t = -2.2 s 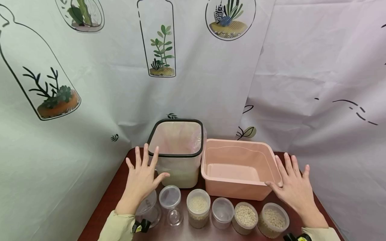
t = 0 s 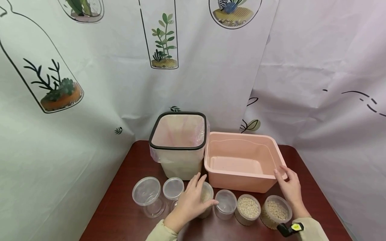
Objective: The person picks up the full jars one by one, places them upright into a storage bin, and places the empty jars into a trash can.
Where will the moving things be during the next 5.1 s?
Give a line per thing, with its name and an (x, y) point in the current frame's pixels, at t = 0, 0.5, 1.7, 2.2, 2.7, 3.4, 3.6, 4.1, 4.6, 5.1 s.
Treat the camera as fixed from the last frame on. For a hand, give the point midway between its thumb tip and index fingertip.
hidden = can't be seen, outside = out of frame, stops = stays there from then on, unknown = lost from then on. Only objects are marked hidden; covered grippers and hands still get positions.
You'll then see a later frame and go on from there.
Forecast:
clear lidded jar of rice: (206, 197) (206, 197) (209, 196) (212, 178) (220, 156) (229, 148) (230, 151) (231, 157) (229, 161) (224, 163)
left hand: (209, 190) (209, 195) (209, 192) (211, 173) (219, 150) (228, 144) (228, 149) (229, 155) (228, 162) (232, 155)

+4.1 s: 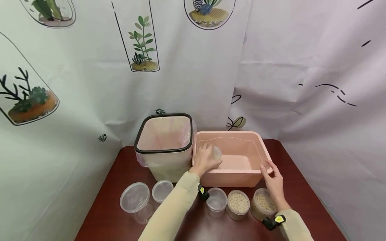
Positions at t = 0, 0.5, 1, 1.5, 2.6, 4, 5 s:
clear lidded jar of rice: (215, 155) (214, 159) (208, 161) stops
clear lidded jar of soybeans: (238, 205) (238, 205) (238, 205) (238, 205) (238, 205) (241, 204) (243, 197)
left hand: (216, 153) (215, 160) (218, 153) (225, 163) (240, 199) (240, 206) (243, 197)

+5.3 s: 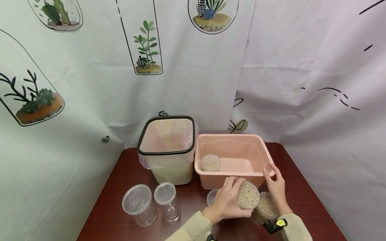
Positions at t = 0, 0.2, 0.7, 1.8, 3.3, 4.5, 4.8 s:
clear lidded jar of soybeans: (247, 197) (249, 194) (246, 181) (239, 161) (237, 163) (232, 166) (232, 166)
left hand: (248, 198) (250, 196) (246, 180) (239, 161) (236, 163) (235, 158) (235, 157)

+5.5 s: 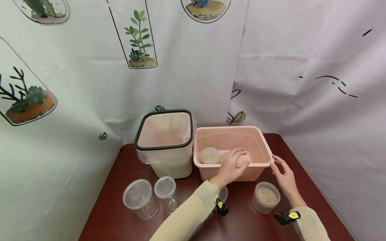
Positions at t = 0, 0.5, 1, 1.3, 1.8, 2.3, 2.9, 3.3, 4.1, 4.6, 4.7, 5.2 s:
wide clear lidded jar of soybeans: (266, 197) (266, 197) (266, 197) (267, 197) (269, 197) (269, 196) (271, 190) (275, 185) (270, 156) (262, 145) (261, 145) (258, 150)
left hand: (247, 159) (262, 174) (269, 189) (270, 197) (272, 201) (270, 199) (273, 193) (277, 188) (271, 158) (262, 146) (261, 145) (258, 150)
right hand: (273, 161) (286, 167) (295, 174) (296, 176) (298, 177) (298, 175) (297, 174) (295, 174) (279, 164) (270, 158) stops

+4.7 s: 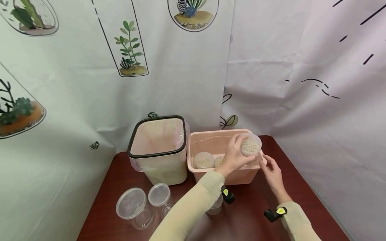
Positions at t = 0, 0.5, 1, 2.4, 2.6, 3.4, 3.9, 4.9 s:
wide clear lidded jar of soybeans: (250, 147) (248, 152) (250, 155) (239, 162) stops
left hand: (252, 147) (250, 153) (252, 157) (245, 150) (245, 150) (231, 147) (202, 145) (151, 147)
right hand: (262, 160) (261, 160) (262, 160) (261, 160) (261, 159) (249, 156) (232, 163) (214, 193)

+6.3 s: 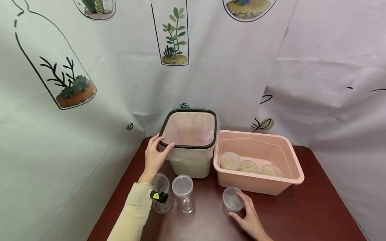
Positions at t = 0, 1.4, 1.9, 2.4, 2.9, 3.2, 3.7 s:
short empty clear lidded jar: (232, 202) (228, 162) (219, 136) (205, 128) (198, 133) (195, 135) hidden
right hand: (231, 206) (234, 167) (224, 139) (206, 129) (197, 135) (195, 138) (195, 140)

